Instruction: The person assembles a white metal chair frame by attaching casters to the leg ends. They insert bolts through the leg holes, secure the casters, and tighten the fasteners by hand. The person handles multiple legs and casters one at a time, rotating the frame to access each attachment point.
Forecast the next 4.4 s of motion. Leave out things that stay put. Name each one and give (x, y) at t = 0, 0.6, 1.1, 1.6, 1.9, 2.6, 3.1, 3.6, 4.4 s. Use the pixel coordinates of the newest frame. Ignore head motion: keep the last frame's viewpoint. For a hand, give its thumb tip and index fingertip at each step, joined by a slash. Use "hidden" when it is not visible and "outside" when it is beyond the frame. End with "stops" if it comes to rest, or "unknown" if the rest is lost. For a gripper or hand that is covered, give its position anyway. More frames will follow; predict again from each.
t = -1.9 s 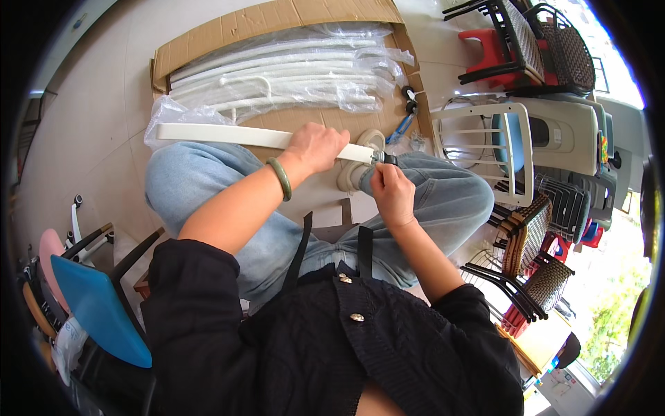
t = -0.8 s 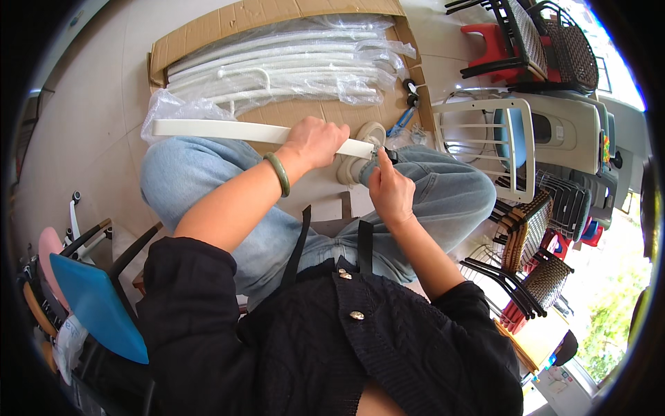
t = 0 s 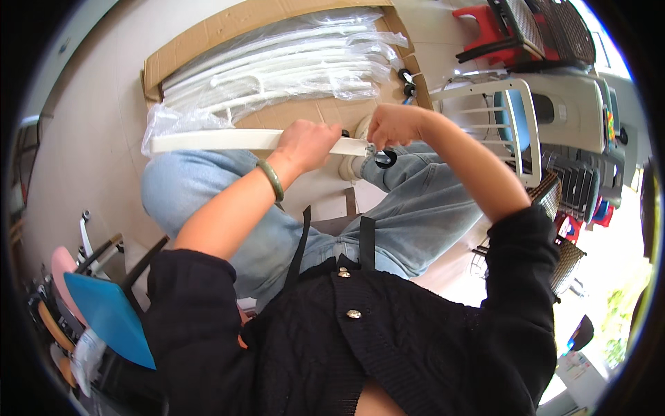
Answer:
black swivel caster wheel: (383, 157) (379, 150) (374, 155) (365, 154) (366, 139) (372, 148) (372, 146) (370, 146) hidden
small flat metal wrench: (372, 149) (366, 144) (361, 141) hidden hidden hidden hidden hidden hidden
left hand: (326, 152)/(325, 137) (314, 151)/(316, 137) (311, 149)/(315, 135) (313, 151)/(315, 136) (311, 144)/(314, 130) (313, 146)/(315, 132) (313, 145)/(313, 131) (307, 150)/(309, 135) (306, 147)/(309, 135)
right hand: (380, 148)/(383, 149) (370, 136)/(370, 133) (355, 117)/(353, 133) (343, 136)/(336, 142) (347, 146)/(343, 133) (359, 152)/(349, 167) (359, 151)/(350, 168) (353, 153)/(345, 164) (355, 168)/(362, 133)

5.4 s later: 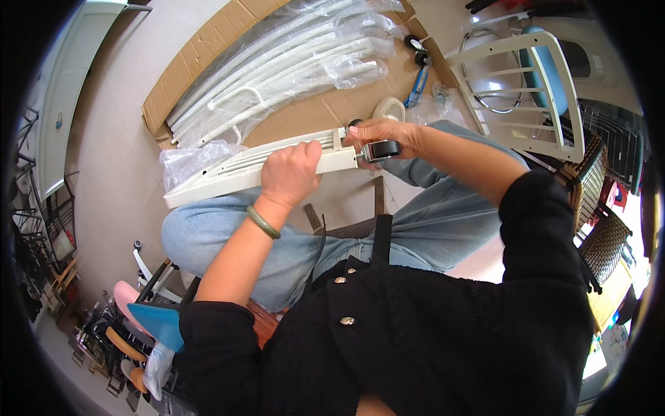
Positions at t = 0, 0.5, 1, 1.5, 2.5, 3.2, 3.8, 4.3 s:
black swivel caster wheel: (379, 151) (365, 130) (365, 126) (370, 131) (375, 138) (380, 150) (373, 140) (370, 131)
small flat metal wrench: hidden (349, 132) hidden hidden (359, 154) (362, 143) hidden hidden
left hand: (314, 167)/(310, 156) (305, 155)/(303, 140) (306, 151)/(303, 136) (308, 147)/(304, 134) (311, 151)/(308, 139) (313, 159)/(309, 149) (309, 158)/(307, 146) (307, 154)/(305, 144)
right hand: (349, 124)/(345, 147) (345, 141)/(339, 113) (351, 126)/(339, 116) (352, 147)/(350, 152) (360, 174)/(363, 154) (347, 115)/(352, 138) (349, 126)/(339, 122) (348, 143)/(341, 125)

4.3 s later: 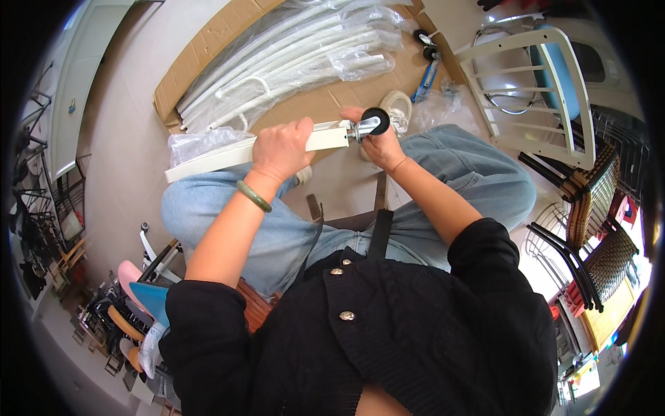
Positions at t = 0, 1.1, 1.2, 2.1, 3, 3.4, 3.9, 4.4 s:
black swivel caster wheel: (371, 123) (367, 130) (360, 133) (378, 121) (377, 137) (381, 129) (370, 125) (380, 136)
small flat metal wrench: hidden (361, 151) hidden hidden (359, 116) (358, 127) (358, 142) (359, 119)
right hand: (349, 134)/(342, 116) (362, 159)/(365, 135) (354, 159)/(356, 126) (357, 123)/(355, 120) (347, 100)/(355, 101) (362, 128)/(357, 134) (357, 156)/(363, 157) (350, 103)/(350, 113)

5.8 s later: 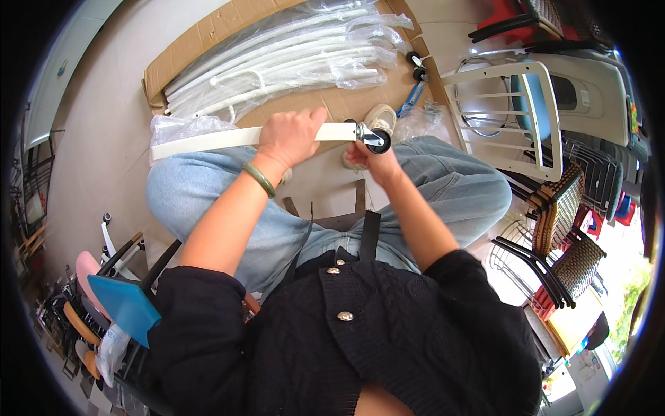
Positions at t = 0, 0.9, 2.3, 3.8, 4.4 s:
black swivel caster wheel: (375, 139) (377, 142) (366, 128) (368, 147) (377, 146)
left hand: (312, 137)/(313, 122) (333, 145)/(324, 129) (325, 144)/(314, 127) (325, 148)/(316, 132) (329, 147)/(318, 132)
right hand: (354, 136)/(350, 141) (351, 106)/(351, 114) (351, 146)/(344, 156) (343, 107)/(346, 117) (348, 106)/(349, 126)

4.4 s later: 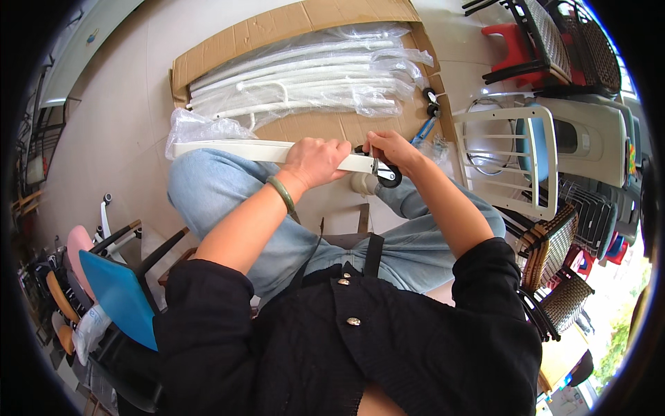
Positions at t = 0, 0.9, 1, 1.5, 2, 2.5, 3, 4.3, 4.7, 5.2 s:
white slatted metal frame: (272, 152) (278, 149) (278, 150) (281, 150) (276, 150) (265, 152) (274, 144) (493, 200) (483, 250) (489, 243)
left hand: (344, 169)/(337, 153) (350, 167)/(339, 151) (348, 167)/(337, 152) (350, 168)/(340, 154) (340, 167)/(335, 156) (329, 176)/(329, 158) (226, 155)/(227, 140) (415, 102)/(431, 81) (295, 147)/(296, 132) (290, 150)/(288, 138)
right hand: (366, 133)/(364, 151) (370, 136)/(371, 152) (370, 137)/(370, 152) (369, 138)/(370, 154) (363, 142)/(366, 153) (361, 131)/(357, 134) (332, 164)/(340, 152) (517, 233)/(528, 223) (502, 277)/(510, 271) (510, 268)/(518, 266)

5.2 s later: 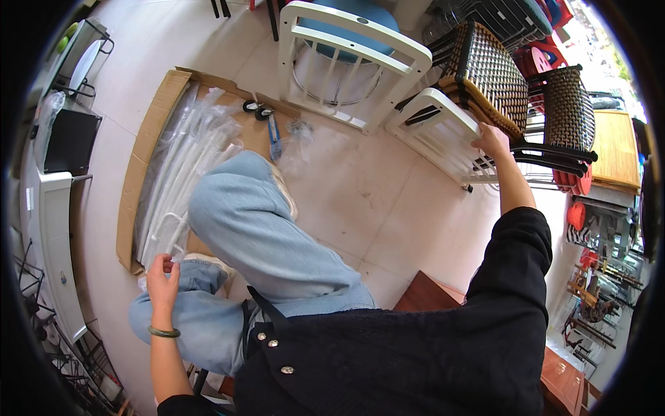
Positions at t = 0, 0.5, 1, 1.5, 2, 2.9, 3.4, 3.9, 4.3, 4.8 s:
white slatted metal frame: (348, 71) (348, 71) (334, 74) (307, 39) (177, 153) (200, 240) (195, 236) (206, 207) (223, 215) (235, 212)
black swivel caster wheel: (263, 112) (263, 112) (263, 112) hidden hidden (257, 116) (246, 112) (158, 136) (172, 187) (159, 165)
left hand: (176, 264)/(170, 258) (190, 259)/(184, 254) (188, 245)/(182, 238) (205, 137)/(205, 118) (128, 186)/(117, 197) (165, 238)/(153, 244) (168, 227)/(157, 229) (183, 226)/(183, 227) (207, 233)/(210, 239) (216, 226)/(219, 232)
right hand: (475, 144)/(482, 133) (439, 88)/(451, 71) (393, 65)/(397, 55) (493, 46)/(507, 28) (282, 113)/(293, 108) (270, 130)/(268, 116) (251, 114)/(257, 108) (197, 113)/(186, 95) (190, 163)/(191, 146) (187, 159)/(177, 143)

